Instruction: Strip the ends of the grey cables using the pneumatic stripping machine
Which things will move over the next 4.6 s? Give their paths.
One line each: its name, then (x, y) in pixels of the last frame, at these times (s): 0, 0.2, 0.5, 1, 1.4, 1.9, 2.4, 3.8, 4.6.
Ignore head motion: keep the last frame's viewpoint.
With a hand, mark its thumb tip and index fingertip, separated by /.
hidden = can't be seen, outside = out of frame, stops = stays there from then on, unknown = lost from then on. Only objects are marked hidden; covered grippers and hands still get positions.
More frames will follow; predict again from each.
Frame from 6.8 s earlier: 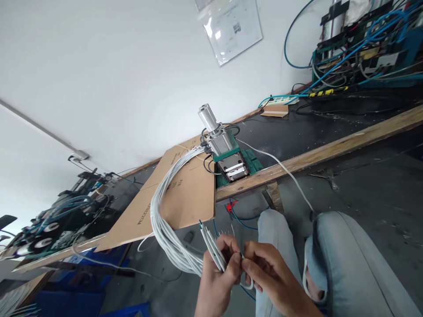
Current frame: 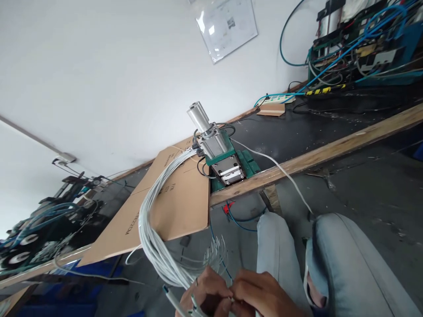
small bunch of grey cables: (192, 306) (194, 308) (209, 292) (207, 279) (204, 278) (204, 280) (207, 282) (213, 274) (211, 273)
right hand: (227, 298)/(238, 315) (229, 305)/outside (243, 305)/outside (237, 284)/(247, 316) (236, 284)/(239, 312) (235, 285)/(239, 308) (231, 283)/(242, 308) (237, 275)/(241, 300) (239, 273)/(239, 296)

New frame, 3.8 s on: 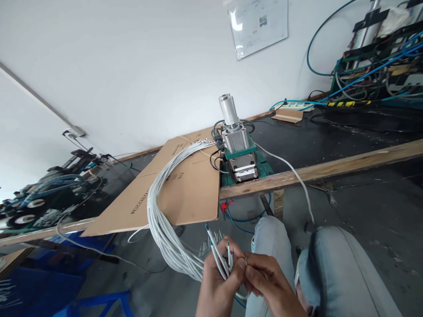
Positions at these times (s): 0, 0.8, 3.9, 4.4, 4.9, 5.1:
small bunch of grey cables: (222, 262) (220, 261) (224, 215) (228, 231) (241, 233) (238, 233)
right hand: (247, 267)/(247, 291) (250, 265)/(244, 287) (254, 206)/(245, 195) (265, 230)/(255, 218) (274, 245)/(261, 235) (254, 233)/(247, 242)

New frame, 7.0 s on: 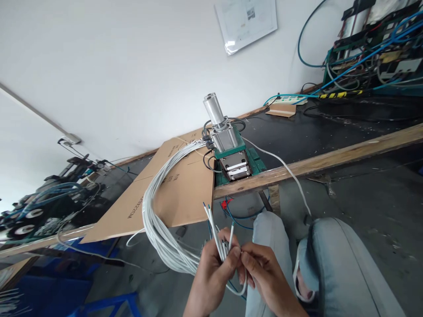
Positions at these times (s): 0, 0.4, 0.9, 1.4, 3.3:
small bunch of grey cables: (223, 250) (220, 254) (221, 253) (222, 252) (242, 240)
right hand: (241, 252)/(240, 277) (240, 257)/(239, 282) (239, 254)/(238, 280) (238, 253)/(242, 280) (254, 217)/(246, 226)

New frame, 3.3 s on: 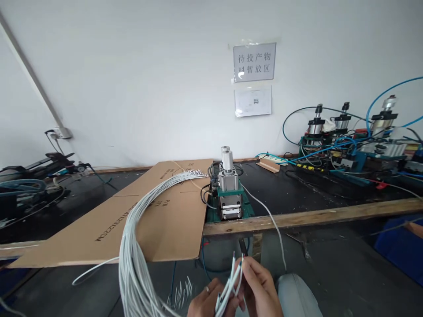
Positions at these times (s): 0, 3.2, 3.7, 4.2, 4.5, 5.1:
small bunch of grey cables: (229, 287) (222, 266) (228, 281) (204, 282) (200, 295) (200, 292)

